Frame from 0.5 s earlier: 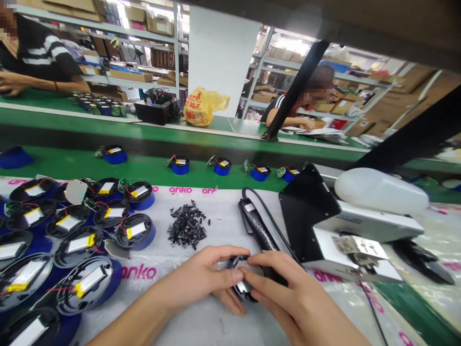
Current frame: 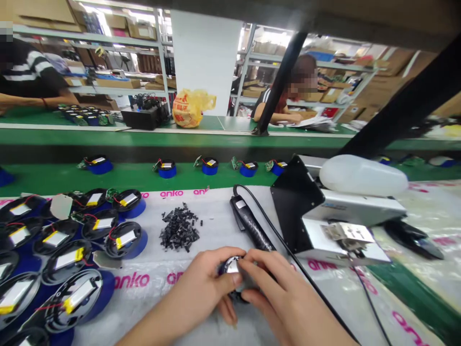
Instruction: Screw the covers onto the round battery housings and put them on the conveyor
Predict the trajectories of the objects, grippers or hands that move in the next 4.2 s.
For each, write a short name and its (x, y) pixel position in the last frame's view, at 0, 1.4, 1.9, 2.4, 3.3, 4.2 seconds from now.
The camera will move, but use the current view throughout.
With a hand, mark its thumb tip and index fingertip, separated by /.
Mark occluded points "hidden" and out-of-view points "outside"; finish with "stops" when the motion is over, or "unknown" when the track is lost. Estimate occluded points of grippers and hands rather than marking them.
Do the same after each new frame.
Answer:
round black cover: hidden (427, 265) (322, 307) (299, 298) (266, 286) (245, 286)
right hand: (253, 278)/(236, 266) (426, 280)/(431, 244) (353, 341)/(315, 271) unknown

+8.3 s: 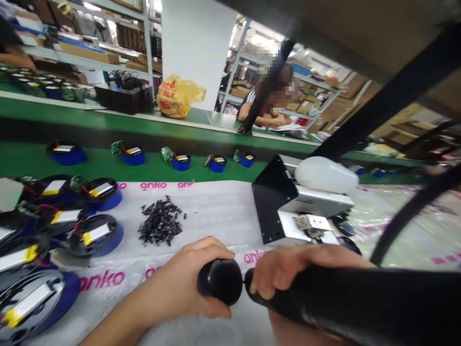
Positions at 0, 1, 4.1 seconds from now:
round black cover: (225, 282) (229, 284) (234, 289)
black electric screwdriver: (360, 303) hidden outside
left hand: (226, 324)/(239, 269) (233, 328)/(239, 262) (216, 308)/(237, 263)

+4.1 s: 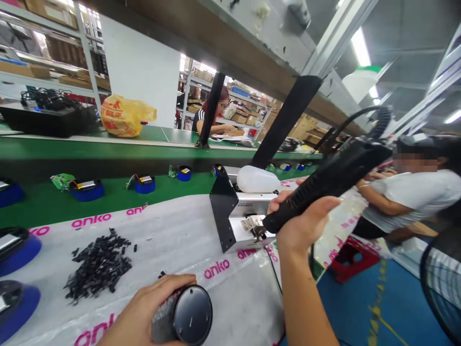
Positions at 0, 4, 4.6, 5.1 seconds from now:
black electric screwdriver: (324, 185) (178, 243) (181, 228) (181, 228)
round blue battery housing: hidden (3, 183) (171, 287) (175, 305)
white plastic glue bottle: (258, 180) (258, 180) (248, 179) (253, 206)
left hand: (173, 345)/(195, 283) (18, 186)/(29, 169) (189, 332)/(186, 250) outside/(180, 278)
right hand: (358, 193)/(305, 185) (190, 252)/(177, 230) (250, 173)/(250, 161) unknown

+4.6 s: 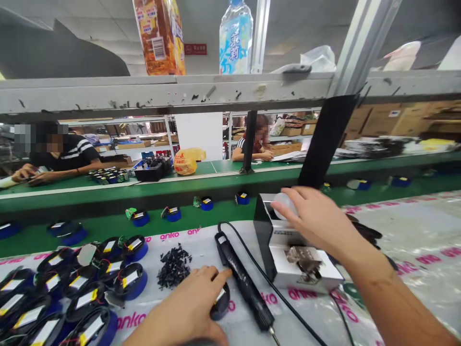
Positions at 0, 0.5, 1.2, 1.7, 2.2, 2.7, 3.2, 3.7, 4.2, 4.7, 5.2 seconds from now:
round blue battery housing: (219, 300) (221, 316) (222, 317) (224, 316) (216, 305) stops
white plastic glue bottle: (287, 207) (295, 235) (314, 299) (310, 194) (293, 207) stops
round grey circuit board: hidden hidden hidden hidden hidden (199, 282) (209, 282) (209, 283) (211, 282) (208, 281) (216, 274)
left hand: (233, 345)/(230, 271) outside/(225, 293) outside/(225, 296) (193, 324)/(218, 278) (197, 278)/(206, 282) (188, 271)/(190, 272) unknown

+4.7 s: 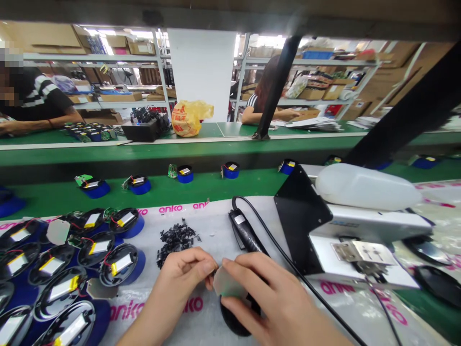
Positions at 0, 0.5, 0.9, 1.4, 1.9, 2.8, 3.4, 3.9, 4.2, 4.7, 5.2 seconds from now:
round blue battery housing: (239, 315) (239, 315) (237, 305) (241, 304) (239, 306) (237, 304) (241, 302) (250, 302) (248, 306) (247, 318) (244, 316)
round grey circuit board: (229, 283) (240, 273) (257, 310) (264, 311) (254, 313) (237, 302) (241, 298) (250, 297) (250, 302) (248, 314) (246, 312)
round black cover: (439, 287) (439, 287) (439, 287) (439, 287) (439, 287) (439, 287) (439, 287) (439, 287) (460, 297) (322, 337) (289, 321)
left hand: (219, 259)/(217, 276) (223, 270)/(228, 260) outside/(255, 274) (248, 287)/(246, 274) (245, 290)/(249, 279) (237, 278)/(244, 272) (254, 295)/(243, 267) (273, 313)/(243, 268) (273, 311)/(246, 271) (258, 311)/(241, 291) (254, 313)/(239, 291)
right hand: (232, 291)/(221, 264) (243, 287)/(223, 250) (269, 318)/(238, 291) (267, 330)/(244, 296) (259, 317)/(230, 288) (250, 311)/(230, 300) (248, 303)/(243, 302) outside/(452, 276) outside (320, 325)/(310, 316) outside/(277, 292)

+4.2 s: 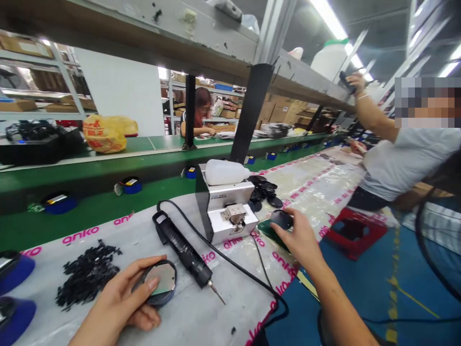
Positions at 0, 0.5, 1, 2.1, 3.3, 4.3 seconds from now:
round blue battery housing: (158, 283) (155, 293) (151, 293) (137, 298) (137, 303) (152, 304)
round grey circuit board: (160, 279) (159, 289) (158, 289) hidden hidden hidden
round black cover: (282, 220) (212, 275) (199, 281) (175, 288) (179, 287) (192, 288)
left hand: (170, 272)/(164, 259) (165, 280)/(157, 276) (162, 285)/(155, 277) (145, 293)/(162, 265) (125, 332)/(154, 263) (153, 323)/(172, 259)
right hand: (275, 214)/(281, 206) (195, 262)/(192, 260) (183, 306)/(177, 259) (165, 318)/(144, 272) (165, 314)/(147, 280) (181, 308)/(164, 277)

